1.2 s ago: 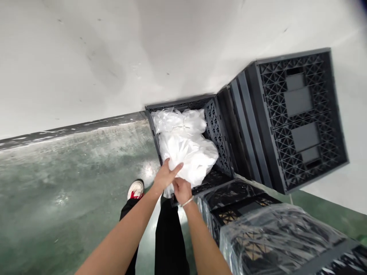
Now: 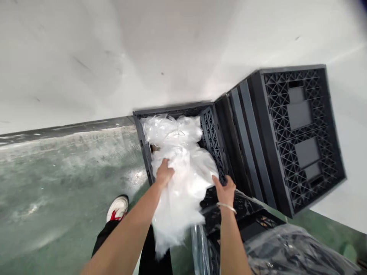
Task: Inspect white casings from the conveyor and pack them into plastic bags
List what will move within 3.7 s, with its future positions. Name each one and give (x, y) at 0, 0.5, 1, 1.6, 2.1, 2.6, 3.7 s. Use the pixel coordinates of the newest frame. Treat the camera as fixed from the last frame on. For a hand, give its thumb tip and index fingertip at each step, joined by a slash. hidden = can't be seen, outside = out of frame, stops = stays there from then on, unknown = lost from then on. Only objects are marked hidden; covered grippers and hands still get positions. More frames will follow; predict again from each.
bundle of white plastic bags: (181, 187) (183, 194) (191, 170) (183, 191) (198, 233) stops
right hand: (205, 185)/(207, 187) (236, 148)/(236, 148) (175, 169)/(177, 168) outside outside unknown

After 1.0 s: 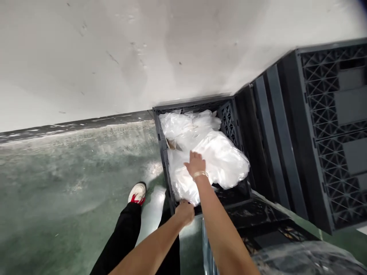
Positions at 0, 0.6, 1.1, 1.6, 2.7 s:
bundle of white plastic bags: (205, 164) (195, 182) (208, 222) stops

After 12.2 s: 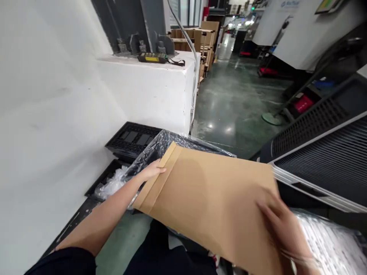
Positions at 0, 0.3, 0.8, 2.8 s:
brown cardboard sheet: (212, 202) (184, 174) (175, 175) (179, 168)
left hand: (170, 169)/(168, 164) (162, 159)/(162, 156) (169, 164)/(169, 157) (172, 161)/(173, 156)

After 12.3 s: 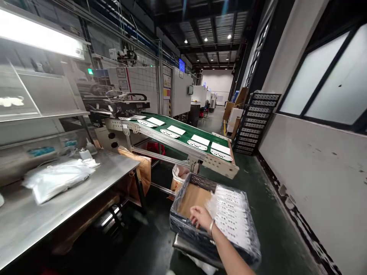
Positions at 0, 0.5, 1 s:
white rectangular casing: (221, 148) (221, 148) (117, 175)

